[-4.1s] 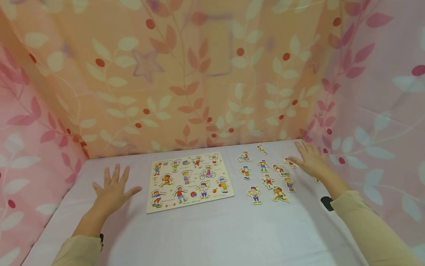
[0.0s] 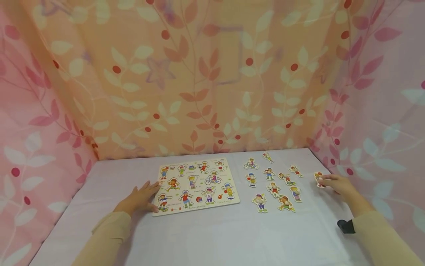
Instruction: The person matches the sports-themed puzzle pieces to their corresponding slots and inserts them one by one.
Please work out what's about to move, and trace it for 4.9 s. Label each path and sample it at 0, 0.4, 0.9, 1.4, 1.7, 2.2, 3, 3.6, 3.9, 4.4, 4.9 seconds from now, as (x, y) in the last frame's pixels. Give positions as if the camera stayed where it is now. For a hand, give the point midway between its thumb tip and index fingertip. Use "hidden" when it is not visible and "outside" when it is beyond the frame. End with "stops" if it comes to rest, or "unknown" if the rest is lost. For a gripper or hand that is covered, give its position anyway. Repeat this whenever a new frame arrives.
puzzle piece of orange-haired child in red top and blue trousers: (319, 180) (310, 177) (296, 174) (284, 174) (280, 173) (273, 171) (248, 173) (235, 174) (227, 173) (219, 173) (210, 172)
right hand: (319, 182) (310, 178) (296, 176) (284, 177) (279, 175) (272, 173) (247, 175) (233, 175) (226, 175) (218, 175) (208, 173)

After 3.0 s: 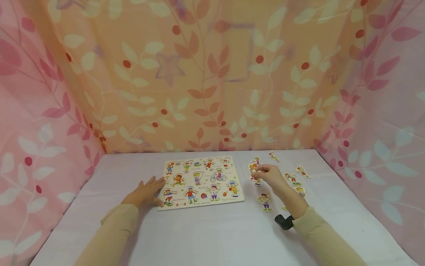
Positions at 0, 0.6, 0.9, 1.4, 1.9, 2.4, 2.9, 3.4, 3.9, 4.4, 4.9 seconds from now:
puzzle piece of orange-haired child in red top and blue trousers: (254, 171) (240, 172) (233, 171) (225, 171) (216, 169) (208, 168) (200, 168) (198, 166) (192, 165) (183, 164) (177, 165)
right hand: (252, 173) (239, 174) (232, 173) (223, 172) (214, 170) (205, 170) (196, 169) (194, 167) (189, 167) (180, 166) (174, 166)

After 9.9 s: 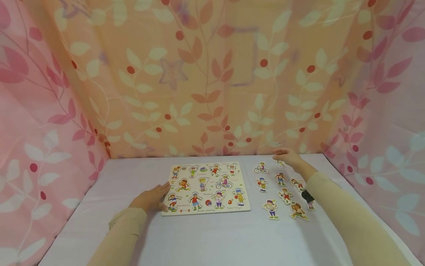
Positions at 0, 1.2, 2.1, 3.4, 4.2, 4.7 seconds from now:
puzzle piece of child in yellow-green top: (281, 162) (281, 162) hidden (275, 162) (265, 166) (256, 168)
right hand: (273, 155) (281, 161) unknown

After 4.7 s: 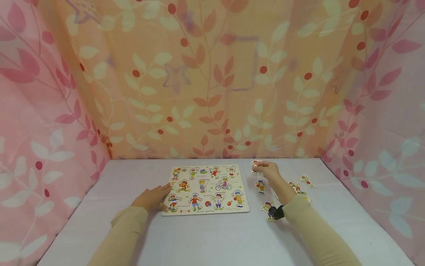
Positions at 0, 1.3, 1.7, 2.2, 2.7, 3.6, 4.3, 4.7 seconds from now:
puzzle piece of child in yellow-green top: (256, 166) (228, 167) (218, 169) (210, 172) (201, 172) (194, 171) stops
right hand: (253, 168) (225, 168) (215, 171) (205, 173) (198, 173) (192, 171) stops

